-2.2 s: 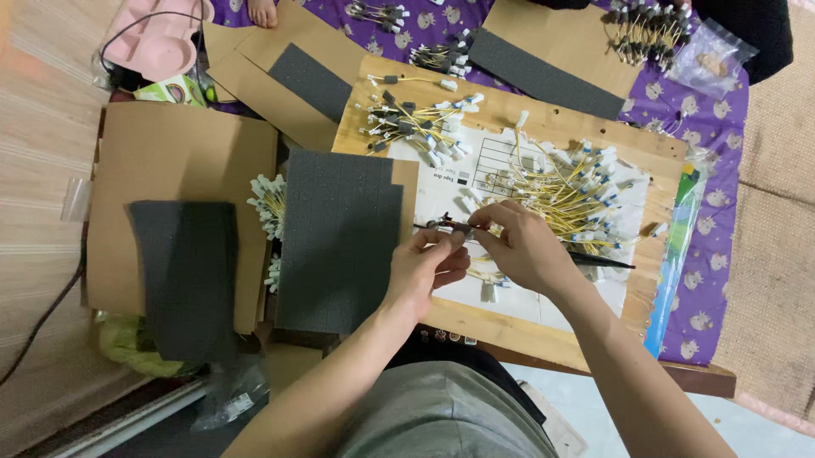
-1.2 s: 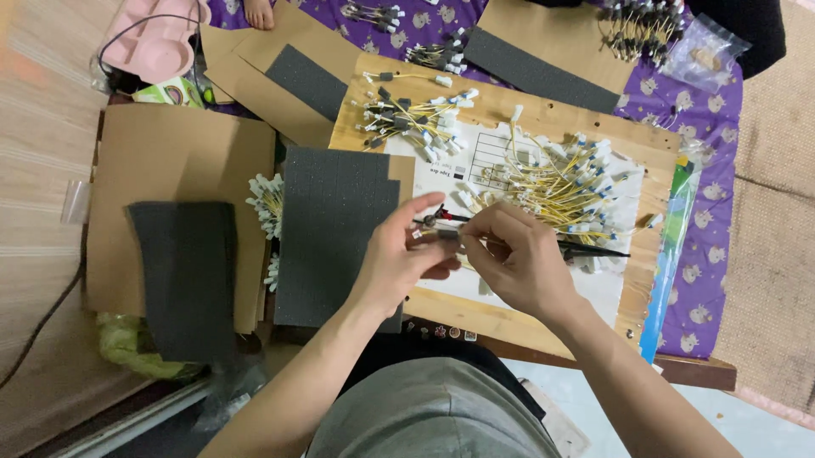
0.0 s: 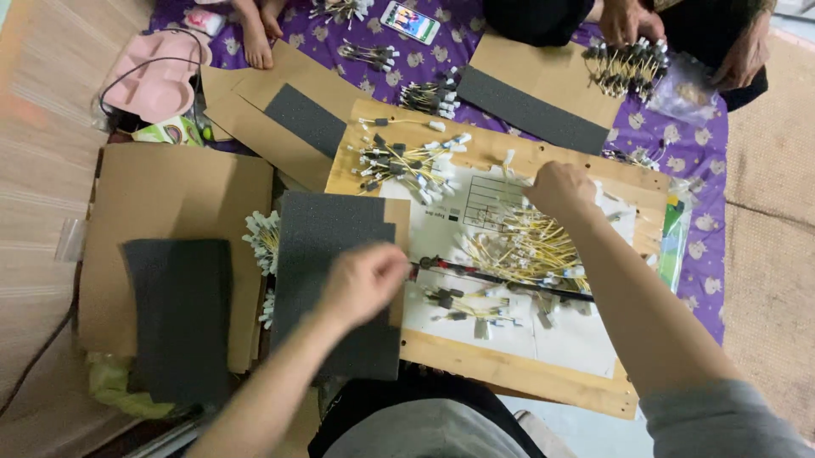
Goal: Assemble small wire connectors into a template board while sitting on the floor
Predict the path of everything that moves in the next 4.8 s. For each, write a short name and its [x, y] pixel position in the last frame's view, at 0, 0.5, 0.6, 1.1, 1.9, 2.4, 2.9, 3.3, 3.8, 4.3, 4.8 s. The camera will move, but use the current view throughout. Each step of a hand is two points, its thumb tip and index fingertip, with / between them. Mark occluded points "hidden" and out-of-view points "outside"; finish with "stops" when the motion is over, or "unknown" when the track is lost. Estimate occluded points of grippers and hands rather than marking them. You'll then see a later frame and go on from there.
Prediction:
yellow wire with white connectors: hidden [598, 194] [604, 196] [555, 224] [461, 266] [464, 268] [462, 266] [461, 276] [449, 288] [455, 303] [474, 313]
small dark gray foam strip: hidden hidden hidden [384, 215] [387, 220] [455, 278] [453, 274] [449, 274] [444, 285] [449, 299] [448, 298]
left hand: [407, 267]/[410, 262] [374, 222]/[387, 197] [375, 222]/[385, 196] [376, 219]/[391, 205] [391, 234]/[381, 219] [455, 289]/[446, 290] [460, 268]/[446, 280] [414, 255]/[461, 284] [448, 299]/[448, 248] [450, 313]/[448, 258] [459, 312]/[466, 303]
right hand: [529, 193]/[535, 197] [598, 178]/[589, 173] [608, 188]/[596, 173] [553, 236]/[545, 216] [470, 271]/[459, 263] [473, 274]/[461, 258] [473, 276]/[462, 256] [465, 278]/[466, 275] [463, 293]/[462, 295] [467, 305]/[464, 306] [520, 204]/[521, 204]

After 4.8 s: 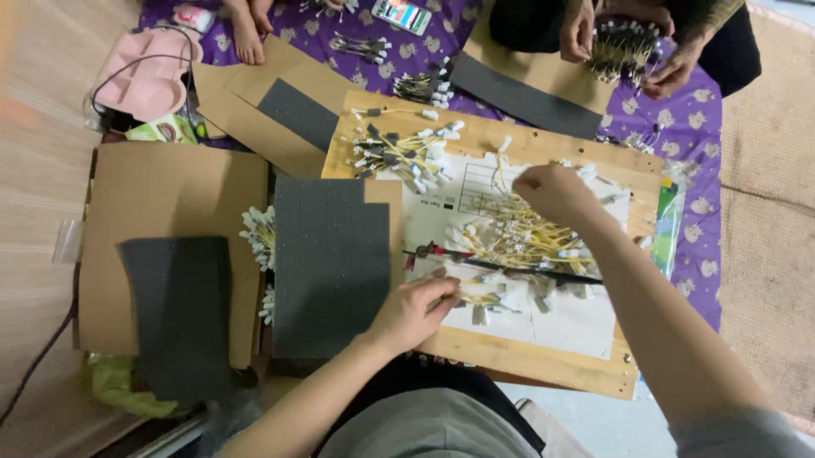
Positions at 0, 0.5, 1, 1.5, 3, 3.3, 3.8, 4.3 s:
yellow wire with white connectors: [499, 168] [522, 153] [522, 233] [447, 252] [454, 253] [461, 260] [453, 272] [453, 279]
small dark gray foam strip: [352, 191] [352, 191] [348, 198] [379, 237] [447, 262] [456, 262] [450, 275] [447, 280]
left hand: [456, 297]/[464, 288] [356, 200]/[370, 184] [361, 210]/[349, 192] [381, 248]/[373, 246] [458, 256]/[443, 263] [430, 263]/[450, 288] [455, 284]/[448, 249] [416, 258]/[437, 234]
right hand: [515, 189]/[516, 190] [525, 162]/[525, 159] [525, 239]/[515, 224] [461, 250]/[451, 245] [468, 265]/[464, 254] [470, 253]/[469, 244] [472, 272]/[468, 268] [465, 288]/[466, 283]

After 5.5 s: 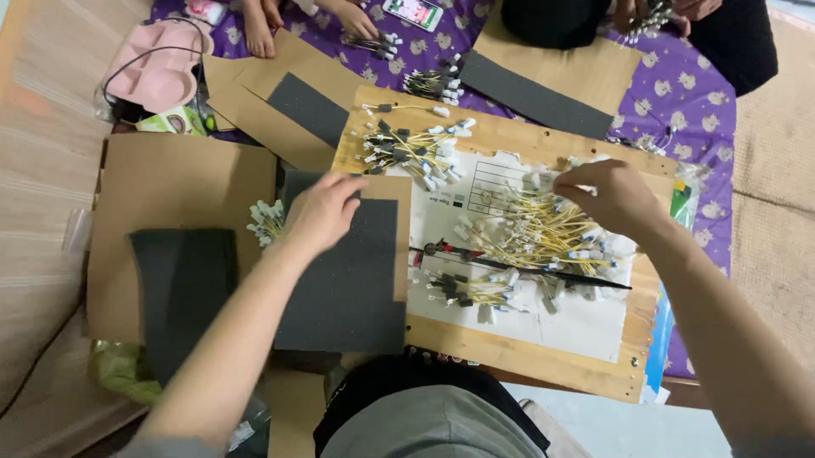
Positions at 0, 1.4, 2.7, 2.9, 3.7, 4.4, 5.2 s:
yellow wire with white connectors: [563, 188] [465, 248] [459, 263] [452, 261] [448, 282] [472, 287] hidden
small dark gray foam strip: [354, 190] [457, 259] [451, 262] [449, 263] [450, 282] [453, 283] hidden
left hand: [359, 202]/[370, 188] [456, 271]/[447, 273] [441, 252]/[462, 253] [457, 279]/[455, 246] [454, 296]/[455, 256] [364, 197]/[374, 193] [353, 203]/[348, 183]
right hand: [559, 192]/[555, 183] [473, 256]/[458, 240] [466, 268]/[468, 267] [465, 264]/[466, 261] [456, 287]/[455, 293] [547, 204]/[549, 206] [557, 202]/[553, 200]

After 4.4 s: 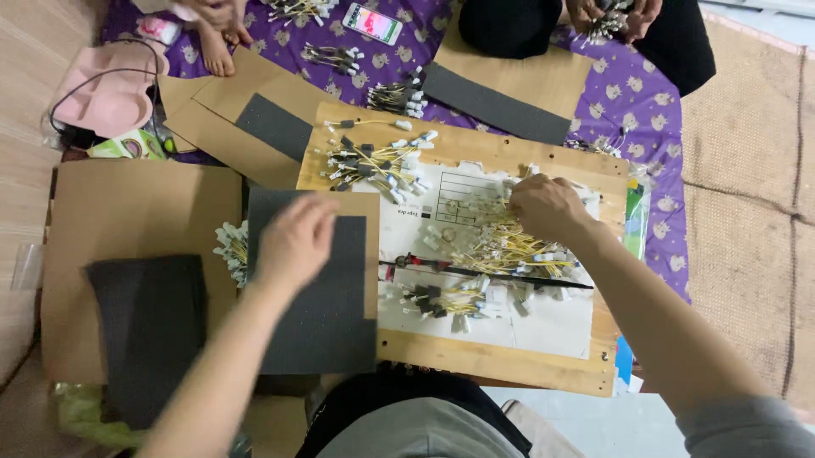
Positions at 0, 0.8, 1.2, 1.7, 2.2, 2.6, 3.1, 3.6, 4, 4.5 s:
yellow wire with white connectors: hidden [519, 209] [461, 251] [427, 257] [428, 256] [429, 258] [437, 260] [439, 262] [446, 264] [440, 278]
small dark gray foam strip: hidden [310, 206] [305, 212] [357, 222] [360, 253] [381, 276] [431, 275] [433, 270] [439, 268] [443, 286]
left hand: [332, 215]/[343, 211] [323, 221]/[317, 201] [325, 226]/[300, 206] [361, 241]/[348, 235] [361, 273]/[350, 259] [380, 292]/[377, 285] [430, 287]/[426, 284] [433, 275]/[425, 275] [438, 273]/[434, 291] [445, 297]/[446, 273]
right hand: [514, 209]/[516, 210] [519, 209]/[516, 207] [465, 263]/[462, 257] [433, 272]/[429, 263] [435, 268]/[432, 261] [434, 269]/[432, 262] [446, 273]/[442, 259] [450, 272]/[446, 261] [451, 263]/[453, 260] [452, 284]/[455, 280]

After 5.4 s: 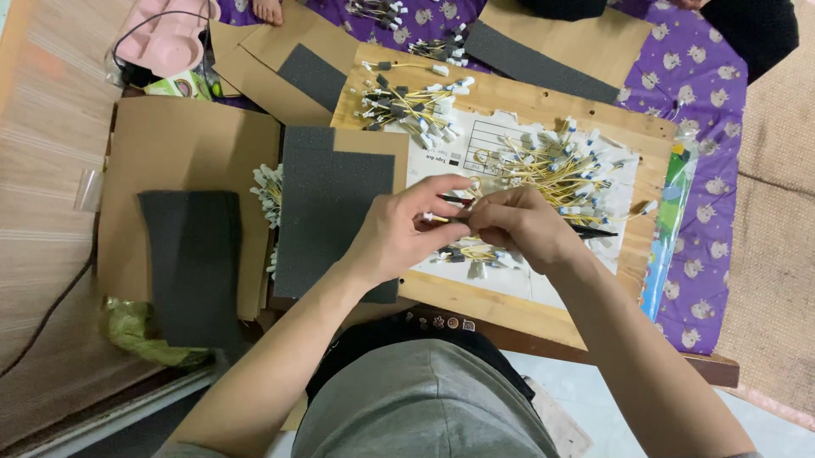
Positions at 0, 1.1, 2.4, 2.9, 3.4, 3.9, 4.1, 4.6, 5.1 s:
yellow wire with white connectors: [456, 221] [465, 238] hidden hidden hidden hidden hidden hidden hidden
yellow wire with white connectors: hidden hidden [557, 150] [592, 82] [467, 174] [449, 189] [449, 188] [453, 190] [455, 191]
yellow wire with white connectors: hidden hidden [565, 158] [608, 94] [498, 171] [473, 187] stops
small dark gray foam strip: hidden [326, 137] [326, 137] [322, 142] [354, 122] [429, 201] [446, 203] [449, 207] [449, 199]
left hand: [465, 232]/[469, 182] [383, 210]/[392, 201] [333, 156]/[336, 120] [334, 159]/[318, 148] [359, 142]/[346, 134] [429, 219]/[427, 215] [445, 219]/[440, 218] [445, 221]/[442, 224] [447, 215]/[444, 216]
right hand: [471, 217]/[476, 229] [516, 163]/[519, 162] [556, 156]/[565, 170] [582, 95]/[587, 128] [469, 192]/[467, 186] [461, 199]/[455, 186] [462, 201]/[456, 188] [464, 200]/[463, 189] [465, 199]/[465, 192]

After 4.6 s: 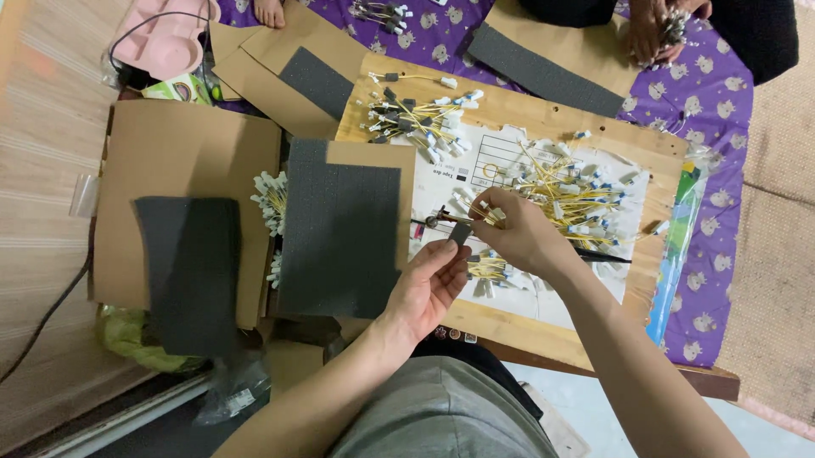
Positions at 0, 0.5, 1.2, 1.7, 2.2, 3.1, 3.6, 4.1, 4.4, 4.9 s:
yellow wire with white connectors: [466, 220] [468, 221] [467, 221] [462, 229] [453, 229] [466, 262] [457, 257] hidden hidden hidden
yellow wire with white connectors: [488, 214] [489, 213] [505, 210] [502, 217] [499, 218] [567, 188] [483, 220] [462, 223] stops
small dark gray foam strip: [460, 234] [460, 226] [463, 221] [457, 224] [450, 228] [452, 265] [440, 253] hidden hidden hidden
small dark gray foam strip: hidden hidden hidden hidden hidden [392, 182] [392, 182] [394, 185] [443, 233] [457, 226]
left hand: [454, 245]/[450, 247] [456, 239]/[453, 239] [458, 220]/[468, 249] [426, 187]/[461, 217] [442, 228]/[446, 205] [457, 261]/[459, 252] [392, 199]/[404, 177] [399, 199]/[387, 180] [444, 242]/[432, 244] [458, 232]/[446, 237]
right hand: [474, 225]/[473, 213] [475, 224]/[475, 216] [478, 220]/[481, 220] [472, 240]/[478, 232] [471, 236]/[472, 231] [554, 172]/[566, 140] [478, 221]/[466, 199] [471, 232]/[458, 222] [474, 226]/[459, 208] [473, 227]/[460, 212]

